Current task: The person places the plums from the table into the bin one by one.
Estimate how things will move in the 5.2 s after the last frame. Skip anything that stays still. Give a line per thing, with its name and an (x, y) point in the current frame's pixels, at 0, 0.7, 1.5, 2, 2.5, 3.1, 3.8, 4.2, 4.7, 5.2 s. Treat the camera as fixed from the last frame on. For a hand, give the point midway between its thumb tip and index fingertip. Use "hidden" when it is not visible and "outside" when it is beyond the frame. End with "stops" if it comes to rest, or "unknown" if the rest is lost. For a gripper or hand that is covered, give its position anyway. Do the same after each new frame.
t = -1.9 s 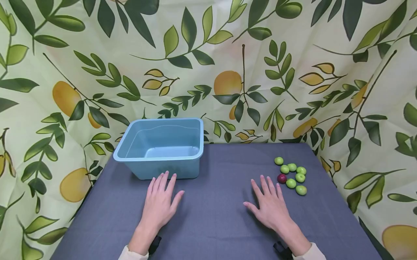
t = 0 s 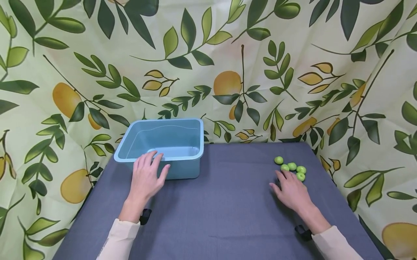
light blue plastic bin: (162, 147) (162, 147) (162, 149) (162, 149) (165, 150) (172, 151) (179, 152) (184, 152) (190, 153) (193, 153)
dark red plum: (281, 178) (281, 178) (279, 177) (276, 177) (275, 177) (271, 176) (265, 174) (263, 174) (257, 173) (254, 171)
left hand: (165, 161) (162, 162) (164, 162) (165, 163) (169, 164) (176, 166) (185, 167) (190, 168) (197, 168) (200, 169)
right hand: (277, 179) (282, 178) (282, 179) (278, 178) (276, 179) (272, 178) (266, 176) (264, 175) (258, 175) (254, 172)

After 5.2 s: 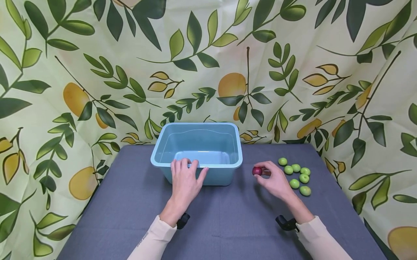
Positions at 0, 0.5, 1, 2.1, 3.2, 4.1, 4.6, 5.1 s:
dark red plum: (257, 171) (256, 168) (255, 164) (249, 155) (237, 148) hidden hidden hidden
right hand: (258, 173) (257, 168) (256, 164) (249, 155) (237, 149) (239, 152) (249, 160) (257, 165)

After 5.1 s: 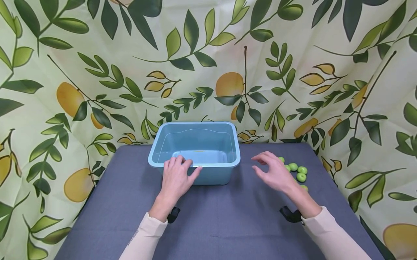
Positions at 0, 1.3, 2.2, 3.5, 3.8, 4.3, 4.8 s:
green plum: (304, 188) (304, 188) (304, 188) (301, 189) (297, 190) (288, 189) (279, 186)
right hand: (255, 165) (290, 178) (303, 186) (302, 191) (300, 192) (292, 191) (282, 187)

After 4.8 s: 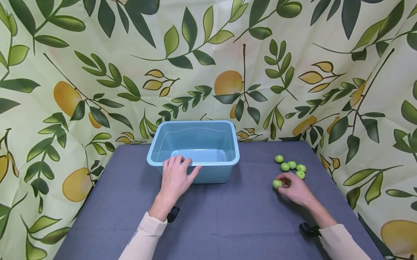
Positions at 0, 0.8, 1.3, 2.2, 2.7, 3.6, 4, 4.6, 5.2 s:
green plum: (278, 184) (263, 174) (257, 168) (244, 154) (237, 149) hidden hidden hidden (175, 151)
right hand: (281, 185) (266, 175) (260, 169) (247, 153) (239, 149) (237, 149) (243, 153) (253, 161) (266, 170)

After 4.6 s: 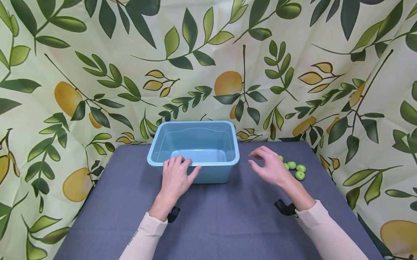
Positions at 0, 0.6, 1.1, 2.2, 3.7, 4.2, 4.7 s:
right hand: (253, 161) (266, 170) (277, 175) (292, 180) (292, 182) (291, 182) (287, 182)

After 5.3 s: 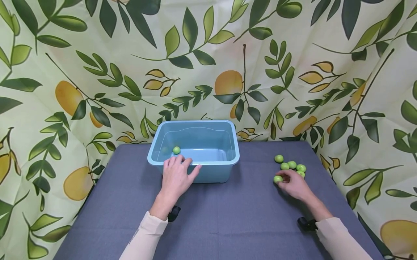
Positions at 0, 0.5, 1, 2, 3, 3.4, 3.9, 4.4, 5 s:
green plum: (278, 179) (273, 178) (267, 177) (258, 172) (250, 160) (248, 157) (245, 152) (239, 150) (233, 148)
right hand: (281, 180) (275, 179) (270, 177) (261, 172) (253, 160) (250, 157) (247, 151) (242, 149) (236, 148)

